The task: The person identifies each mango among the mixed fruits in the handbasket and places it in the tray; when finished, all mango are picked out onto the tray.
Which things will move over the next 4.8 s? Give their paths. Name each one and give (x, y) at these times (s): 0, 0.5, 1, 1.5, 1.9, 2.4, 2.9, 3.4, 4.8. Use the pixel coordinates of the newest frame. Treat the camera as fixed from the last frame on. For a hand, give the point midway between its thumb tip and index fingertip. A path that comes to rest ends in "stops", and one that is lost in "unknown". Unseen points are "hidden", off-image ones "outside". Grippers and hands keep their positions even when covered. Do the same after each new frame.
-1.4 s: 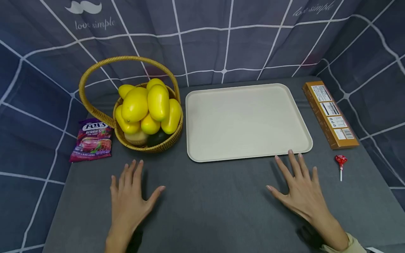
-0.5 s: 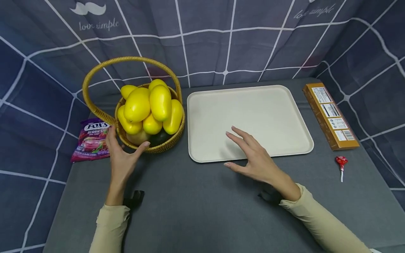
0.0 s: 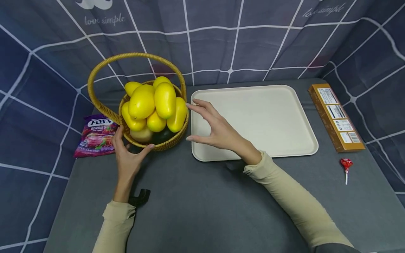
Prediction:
yellow mango: (165, 100) (165, 100) (164, 101) (165, 101) (167, 100) (184, 102) (204, 101) stops
right hand: (186, 122) (162, 106) (159, 101) (159, 103) (162, 102) (183, 107) (202, 104) stops

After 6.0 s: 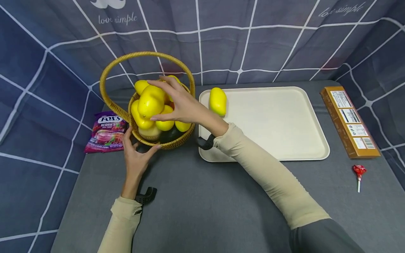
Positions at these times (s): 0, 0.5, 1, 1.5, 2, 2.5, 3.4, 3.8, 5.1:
yellow mango: (151, 103) (150, 104) (150, 104) (153, 103) (168, 103) (201, 102) (237, 99) stops
right hand: (147, 101) (139, 104) (141, 104) (144, 104) (162, 107) (200, 106) (233, 102) (235, 102) (232, 98)

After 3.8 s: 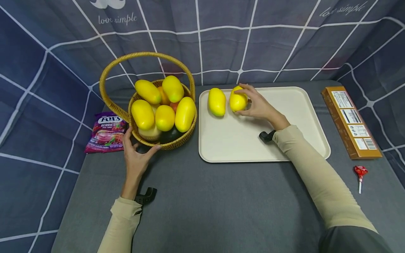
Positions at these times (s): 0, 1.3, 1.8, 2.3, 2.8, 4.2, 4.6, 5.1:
yellow mango: (185, 115) (185, 115) (185, 115) (185, 115) (184, 114) (196, 120) (211, 131) (213, 134)
right hand: (235, 103) (232, 98) (192, 117) (176, 119) (176, 120) (193, 126) (209, 137) (211, 140)

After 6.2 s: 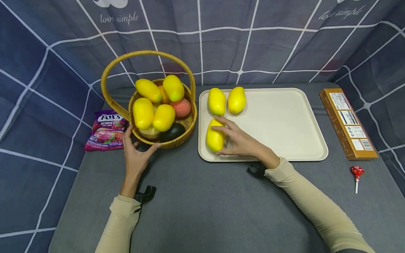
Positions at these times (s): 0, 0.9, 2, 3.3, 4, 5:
yellow mango: (164, 117) (164, 117) (162, 119) (193, 118) (238, 122) (238, 133)
right hand: (213, 142) (187, 131) (152, 119) (186, 125) (233, 129) (234, 141)

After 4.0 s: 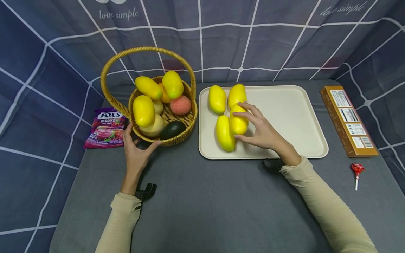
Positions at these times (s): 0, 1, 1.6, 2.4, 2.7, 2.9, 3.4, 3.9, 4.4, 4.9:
yellow mango: (239, 120) (239, 130) (234, 131) (234, 127) stops
right hand: (234, 126) (234, 139) (229, 135) (185, 123) (159, 119) (149, 119) (134, 115) (132, 116) (134, 119) (136, 120)

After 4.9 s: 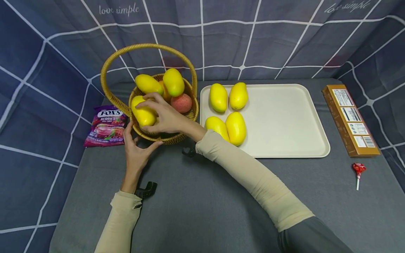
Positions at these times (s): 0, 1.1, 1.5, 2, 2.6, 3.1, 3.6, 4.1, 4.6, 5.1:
yellow mango: (143, 111) (154, 109) (186, 103) (236, 90) (259, 93) stops
right hand: (137, 118) (147, 117) (181, 112) (231, 97) (255, 97) (254, 99) (253, 97) (237, 92) (202, 103) (165, 99)

